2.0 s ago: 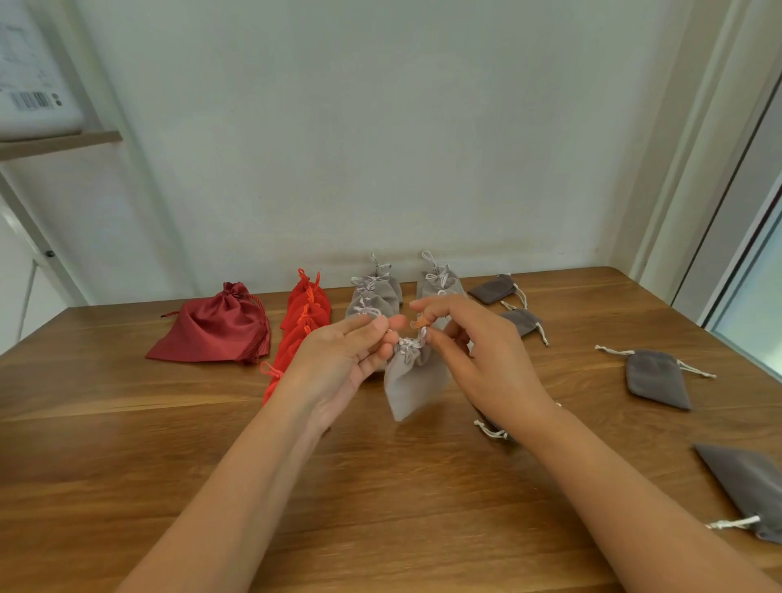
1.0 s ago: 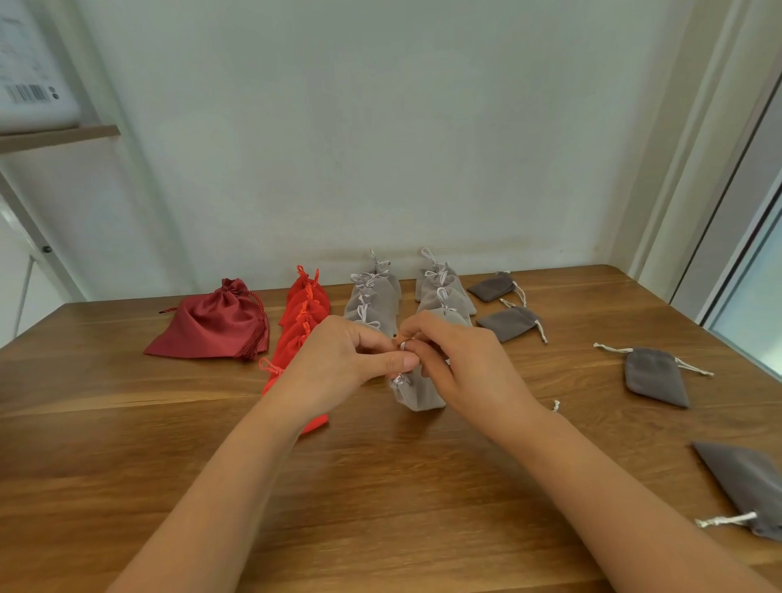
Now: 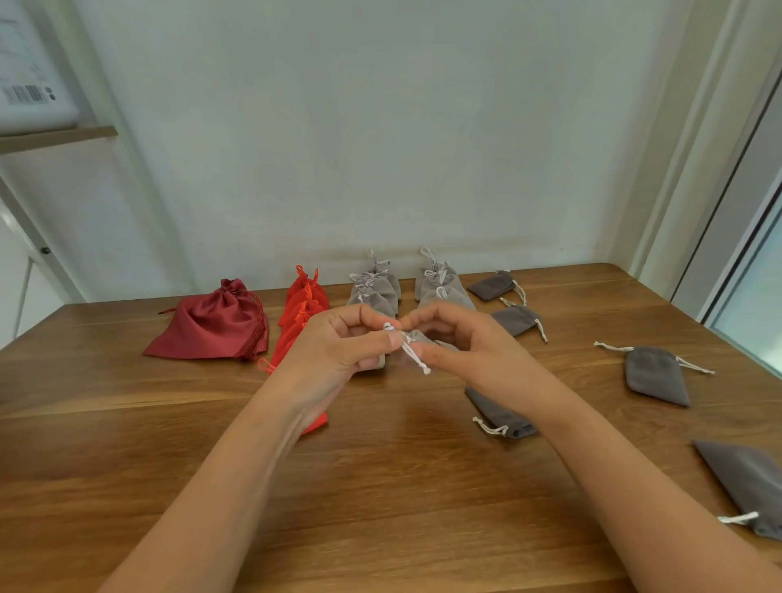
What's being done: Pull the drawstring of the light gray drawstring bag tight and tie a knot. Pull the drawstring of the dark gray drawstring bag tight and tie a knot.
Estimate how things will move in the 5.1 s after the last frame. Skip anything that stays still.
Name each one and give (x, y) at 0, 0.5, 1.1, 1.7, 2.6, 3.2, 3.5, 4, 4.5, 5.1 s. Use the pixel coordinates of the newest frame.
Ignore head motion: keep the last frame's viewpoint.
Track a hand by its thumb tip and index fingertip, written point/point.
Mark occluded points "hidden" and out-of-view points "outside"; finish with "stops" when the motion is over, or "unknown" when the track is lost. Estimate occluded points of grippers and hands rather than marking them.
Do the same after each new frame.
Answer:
light gray drawstring bag: (428, 345) (439, 348) (445, 372) (440, 397) (452, 375) (461, 351) (462, 360) (457, 370) stops
dark gray drawstring bag: (501, 413) (501, 413) (501, 413) (501, 413) (501, 413) (516, 407) (528, 398) (508, 308) (428, 309) (392, 331)
left hand: (414, 350)/(402, 337) (410, 329)/(408, 324) (403, 334)/(409, 326) (411, 332)/(411, 326) (432, 346)/(441, 366) (434, 324)/(437, 340) (434, 337)/(426, 355) (484, 369)/(488, 304) (404, 304)/(412, 301) (370, 288)/(395, 293)
right hand: (407, 348)/(396, 330) (409, 346)/(414, 343) (421, 331)/(408, 328) (427, 335)/(427, 338) (457, 319)/(449, 314) (494, 401)/(535, 380) (521, 377)/(532, 369) (497, 296)/(498, 293) (439, 296)/(416, 313) (435, 313)/(422, 302)

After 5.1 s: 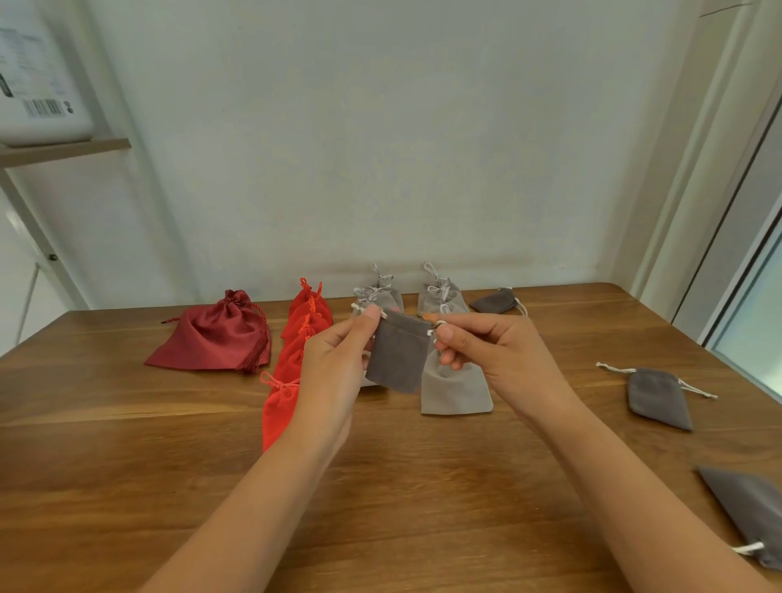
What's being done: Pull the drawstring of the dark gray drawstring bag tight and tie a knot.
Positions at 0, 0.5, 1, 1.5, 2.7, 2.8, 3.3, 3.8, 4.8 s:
dark gray drawstring bag: (398, 352) (374, 344) (410, 419) (417, 435) (441, 400) (413, 404) (444, 374) (459, 359) (443, 371)
left hand: (375, 306)/(400, 311) (335, 301)/(350, 308) (411, 350)/(424, 377) (441, 367)/(447, 386) (411, 357)/(419, 347) (411, 351)/(415, 341) (433, 349)/(428, 353) (435, 339)/(425, 346) (424, 340)/(436, 363)
right hand: (439, 332)/(426, 321) (455, 321)/(447, 341) (422, 347)/(416, 342) (417, 354)/(409, 339) (416, 355)/(415, 368) (422, 338)/(413, 364) (446, 325)/(431, 328) (469, 304)/(458, 309) (423, 350)/(413, 332)

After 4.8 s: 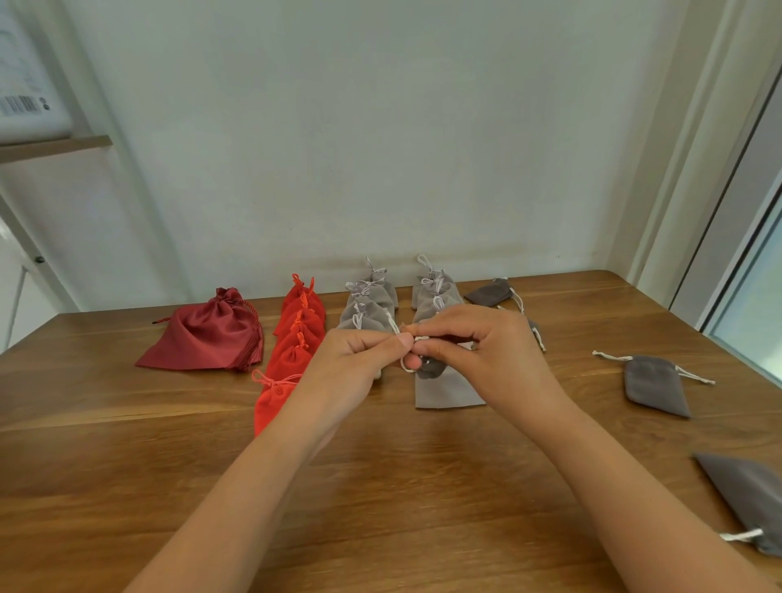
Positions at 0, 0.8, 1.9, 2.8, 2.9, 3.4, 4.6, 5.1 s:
dark gray drawstring bag: (431, 364) (433, 381) (437, 379) (415, 396) (422, 397) (439, 415) (425, 371) (439, 267)
dark gray drawstring bag: (532, 328) (532, 328) (532, 328) hidden hidden hidden hidden (504, 330)
left hand: (414, 333)/(427, 357) (408, 347)/(411, 346) (407, 343)/(417, 332) (421, 345)/(419, 338) (428, 349)/(419, 340) (435, 362)/(436, 357) (457, 381)/(456, 355) (431, 257)/(439, 265)
right hand: (414, 344)/(403, 326) (416, 325)/(409, 318) (408, 351)/(411, 352) (427, 359)/(421, 350) (428, 357)/(425, 353) (442, 374)/(433, 363) (459, 353)/(462, 344) (482, 299)/(482, 275)

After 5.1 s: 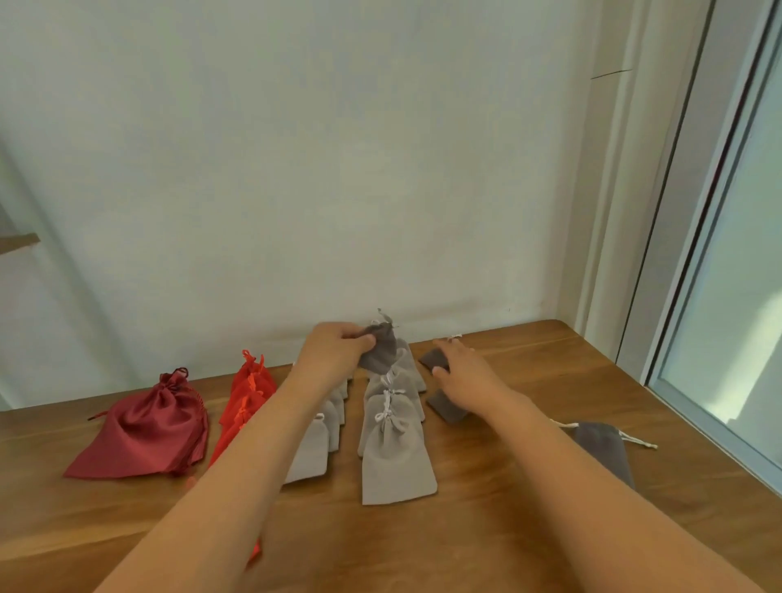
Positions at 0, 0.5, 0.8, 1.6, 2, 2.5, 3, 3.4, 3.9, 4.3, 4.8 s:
dark gray drawstring bag: (379, 348) (441, 351) (448, 349) (438, 356) stops
dark gray drawstring bag: (434, 361) (494, 380) (525, 394) (435, 412) (313, 466) (263, 479) (324, 524) (328, 565) (331, 535) (329, 520) (321, 521)
dark gray drawstring bag: (448, 407) (512, 411) (541, 448) stops
left hand: (371, 337)/(380, 345) (434, 351)/(427, 349) (430, 349)/(430, 350) (419, 351)/(428, 362) (268, 404)/(298, 399) (196, 425)/(217, 425) (288, 443)/(313, 459) (309, 465)/(301, 504) (297, 458)/(314, 455) (294, 484)/(307, 471) (292, 456)/(285, 451)
right hand: (432, 366)/(432, 338) (484, 381)/(495, 388) (502, 387)/(517, 364) (412, 391)/(434, 376) (325, 433)/(305, 417) (322, 433)/(325, 448) (330, 428)/(328, 427) (303, 462)/(297, 453) (292, 474)/(298, 452) (299, 496)/(305, 480) (287, 471)/(299, 482)

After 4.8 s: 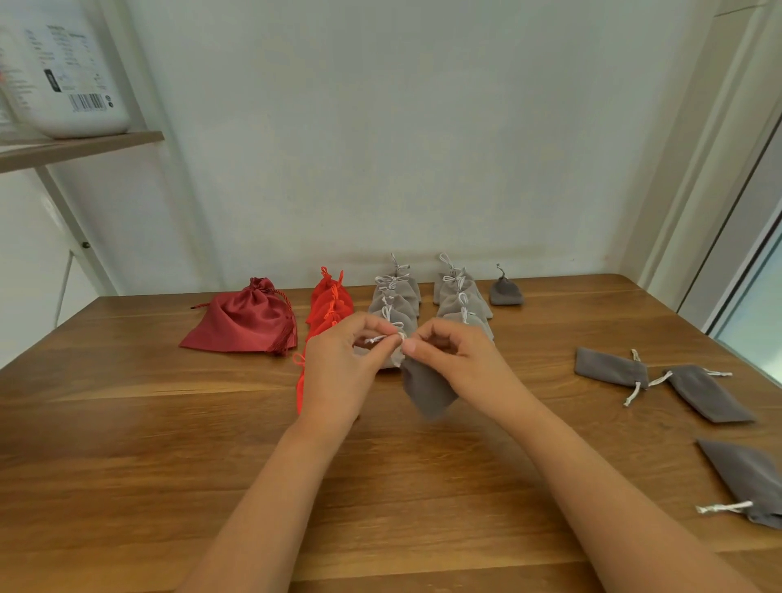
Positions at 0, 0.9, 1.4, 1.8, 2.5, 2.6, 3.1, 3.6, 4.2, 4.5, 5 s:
dark gray drawstring bag: (428, 386) (452, 355) (418, 386) (440, 404) (430, 361) (424, 358) (427, 360) (441, 348) (426, 372) (420, 383) (429, 373)
left hand: (400, 337)/(398, 330) (430, 359)/(417, 372) (411, 330)/(420, 341) (421, 356)/(429, 358) (404, 336)/(412, 348) (406, 338)/(412, 345) (409, 343)/(409, 338) (419, 354)/(407, 328) (404, 336)/(416, 325) (408, 338)/(410, 328) (420, 354)/(421, 358)
right hand: (401, 345)/(405, 358) (480, 294)/(469, 307) (435, 316)/(418, 324) (423, 329)/(409, 321) (417, 348)/(409, 328) (422, 342)/(408, 329) (429, 333)/(418, 334) (416, 358)/(409, 340) (416, 336)/(415, 346) (417, 342)/(408, 337) (437, 338)/(442, 344)

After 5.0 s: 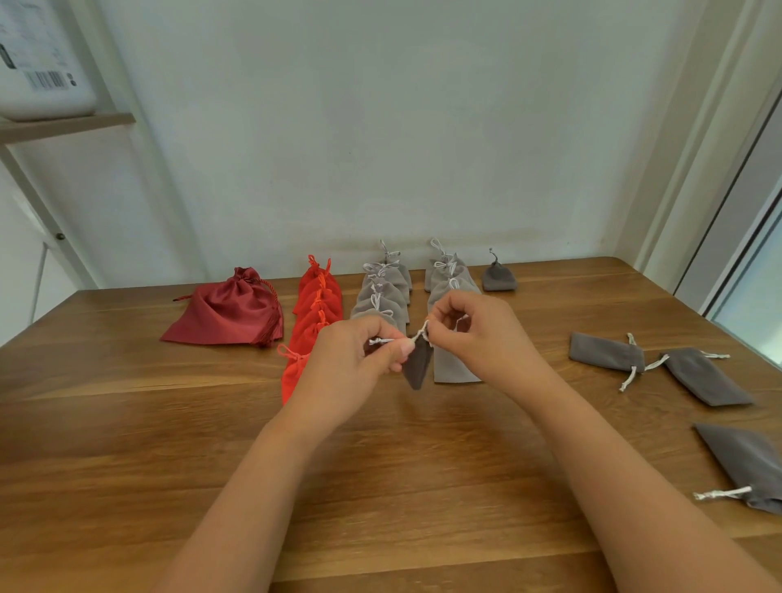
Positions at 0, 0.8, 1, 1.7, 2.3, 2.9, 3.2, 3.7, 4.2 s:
dark gray drawstring bag: (417, 362) (395, 351) (403, 362) (399, 377) (419, 368) (416, 352) (414, 350) (411, 349) (461, 357)
left hand: (407, 342)/(408, 346) (391, 317)/(394, 314) (385, 323)/(395, 319) (391, 352)/(394, 361) (406, 350)/(405, 355) (399, 332)/(399, 339) (395, 336)/(396, 342) (396, 329)/(401, 329) (432, 329)/(434, 329)
right hand: (426, 326)/(430, 332) (410, 338)/(411, 335) (409, 334)/(413, 329) (396, 350)/(393, 345) (400, 334)/(392, 329) (402, 329)/(401, 332) (405, 328)/(405, 332) (407, 318)/(405, 323) (431, 343)/(428, 319)

